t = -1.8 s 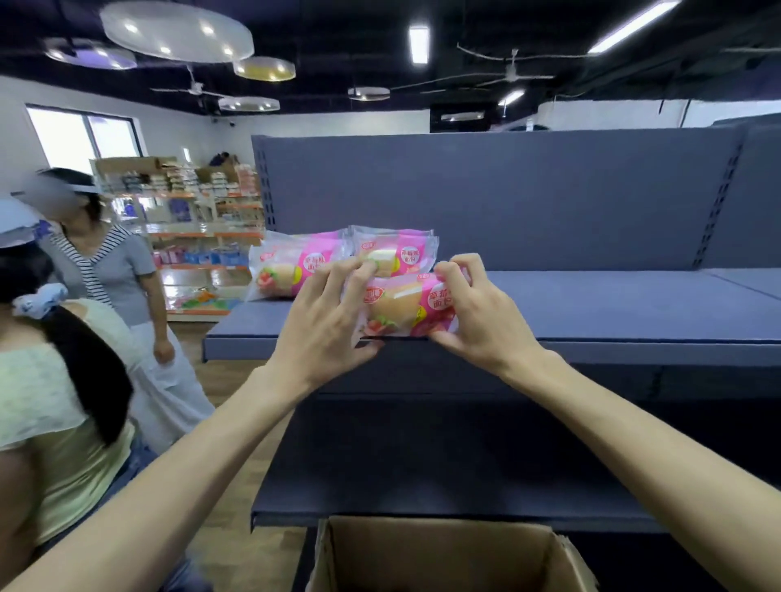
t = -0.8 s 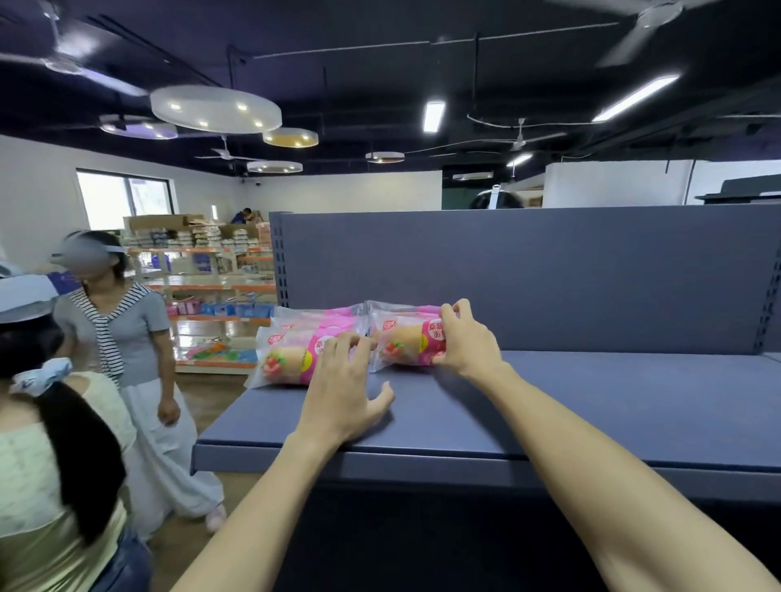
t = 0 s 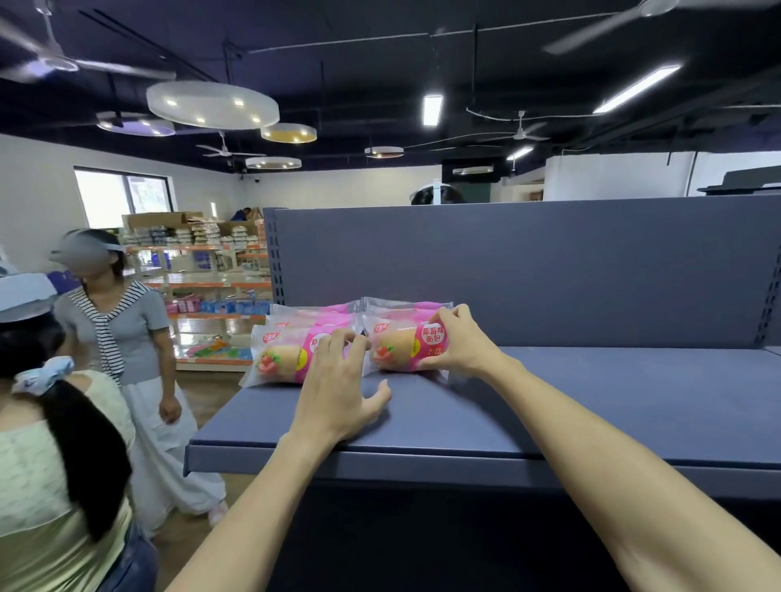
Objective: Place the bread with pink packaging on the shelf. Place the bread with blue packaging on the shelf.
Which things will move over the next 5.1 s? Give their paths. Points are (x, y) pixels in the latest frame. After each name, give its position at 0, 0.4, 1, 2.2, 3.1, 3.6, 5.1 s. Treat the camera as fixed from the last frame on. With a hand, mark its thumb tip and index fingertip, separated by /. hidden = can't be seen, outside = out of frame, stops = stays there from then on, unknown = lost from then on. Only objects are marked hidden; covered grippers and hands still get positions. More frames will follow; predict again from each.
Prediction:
left hand: (383, 383)/(368, 355) (383, 383)/(367, 354) (382, 382)/(368, 352) (400, 512)/(411, 460) outside outside outside
right hand: (415, 367)/(432, 328) (416, 353)/(421, 316) (407, 357)/(397, 342) (497, 534)/(486, 455) outside outside outside

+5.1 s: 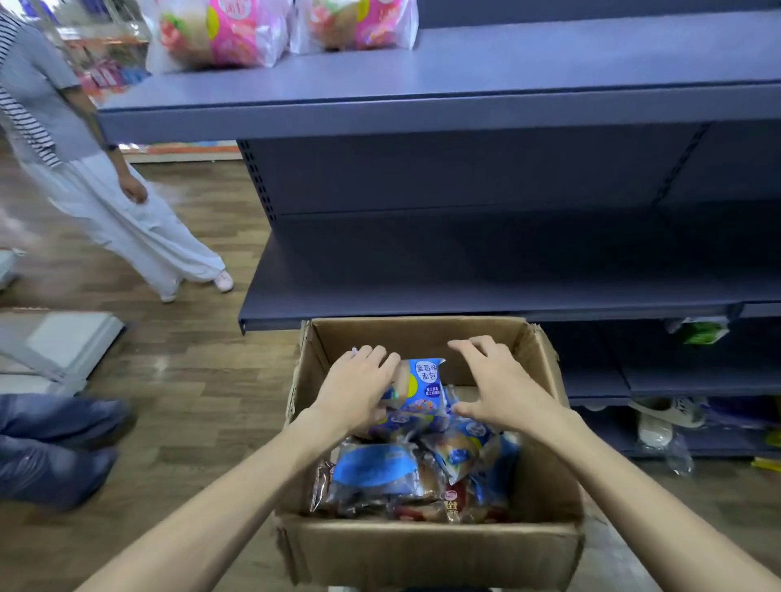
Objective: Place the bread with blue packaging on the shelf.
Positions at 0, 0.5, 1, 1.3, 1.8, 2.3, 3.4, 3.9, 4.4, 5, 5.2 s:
blue packaged bread: (409, 386) (445, 224) outside outside outside outside (440, 13) (444, 13) outside (463, 5) (463, 5)
left hand: (380, 430)/(381, 380) (402, 233)/(423, 184) (422, 33)/outside (416, 49)/outside (442, 31)/outside (438, 32)/(437, 1) (435, 32)/(429, 12) (436, 30)/(432, 8) (441, 26)/(435, 8) (455, 134)/(460, 89) (428, 259)/(431, 217)
right hand: (449, 407)/(450, 339) (475, 268)/(469, 185) outside outside outside outside (483, 10)/outside (467, 17)/outside (488, 7)/outside (533, 99)/(519, 34) (501, 236)/(491, 181)

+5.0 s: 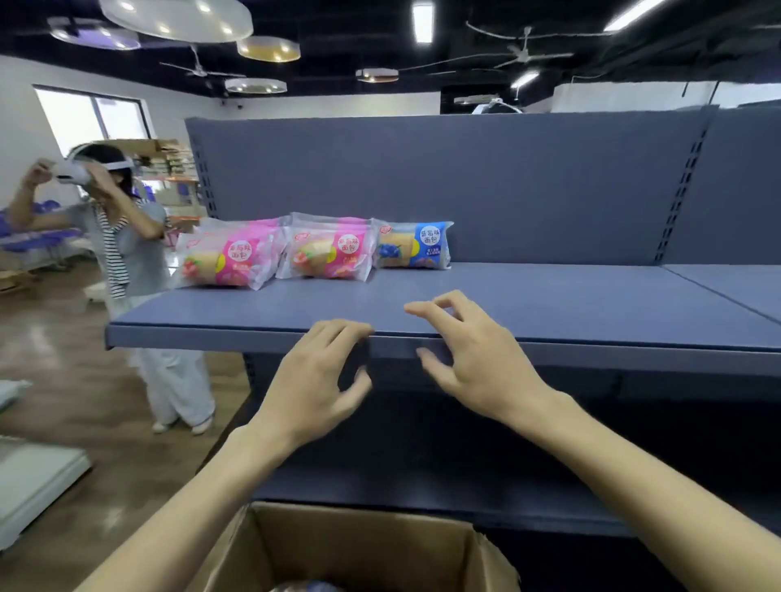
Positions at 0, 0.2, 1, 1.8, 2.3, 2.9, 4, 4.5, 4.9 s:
blue packaged bread: hidden outside outside outside outside outside (351, 538) (362, 355) (385, 256)
left hand: (361, 370)/(369, 336) (338, 471)/(349, 427) outside outside outside outside (292, 582)/(312, 517) (320, 387)/(326, 322) (324, 313)/(325, 250)
right hand: (421, 350)/(407, 308) (406, 453)/(398, 403) outside/(408, 578) outside/(430, 565) outside outside (361, 587)/(381, 498) (388, 394)/(385, 319) (425, 293)/(417, 237)

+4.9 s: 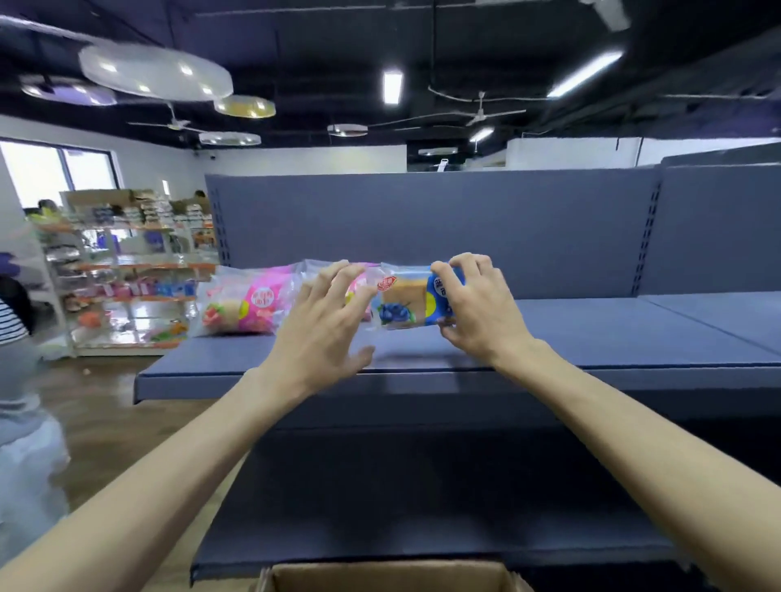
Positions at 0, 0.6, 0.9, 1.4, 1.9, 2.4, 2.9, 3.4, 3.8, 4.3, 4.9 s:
left hand: (366, 352)/(366, 293) (384, 330)/(379, 311) (381, 326)/(372, 314) (380, 325)/(373, 316) (381, 324)/(374, 317) (381, 322)/(370, 318) (381, 322)/(373, 317) (390, 369)/(391, 354) (333, 537)/(339, 503) outside outside
right hand: (452, 329)/(443, 279) (449, 309)/(444, 272) (446, 302)/(442, 269) (424, 315)/(436, 278) (418, 306)/(434, 281) (416, 300)/(419, 277) (417, 307)/(420, 281) (445, 356)/(435, 322) (404, 536)/(399, 483) outside outside

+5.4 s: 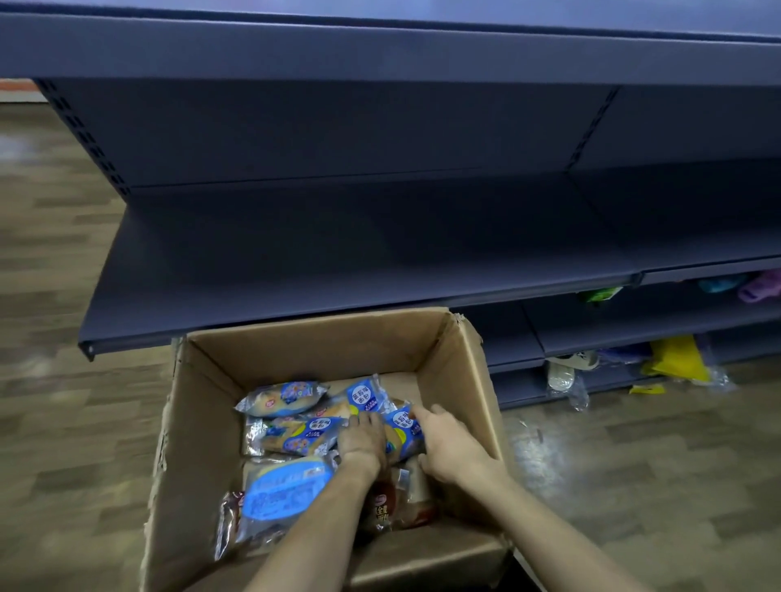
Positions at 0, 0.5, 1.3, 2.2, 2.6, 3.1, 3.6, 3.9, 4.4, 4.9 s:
blue packaged bread: (397, 435) (388, 432) (342, 308) outside outside outside outside outside outside outside
left hand: (386, 458)/(368, 411) (350, 426)/(363, 384) (293, 334)/(300, 241) outside outside outside outside outside outside outside
right hand: (413, 456)/(410, 399) (410, 446)/(404, 393) (381, 339)/(384, 231) outside outside outside outside outside outside outside

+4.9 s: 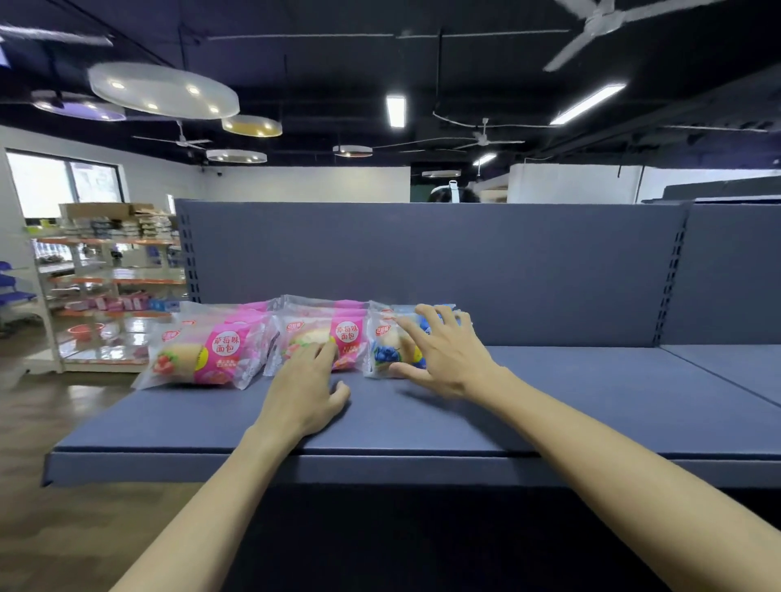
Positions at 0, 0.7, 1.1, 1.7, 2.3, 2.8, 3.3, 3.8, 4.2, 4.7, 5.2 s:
left hand: (340, 382)/(334, 364) (287, 507)/(305, 459) outside/(294, 574) outside outside outside outside outside outside outside (312, 549)/(312, 482)
right hand: (393, 362)/(402, 322) (396, 465)/(401, 412) outside/(361, 525) outside outside outside outside outside outside outside (449, 548)/(448, 476)

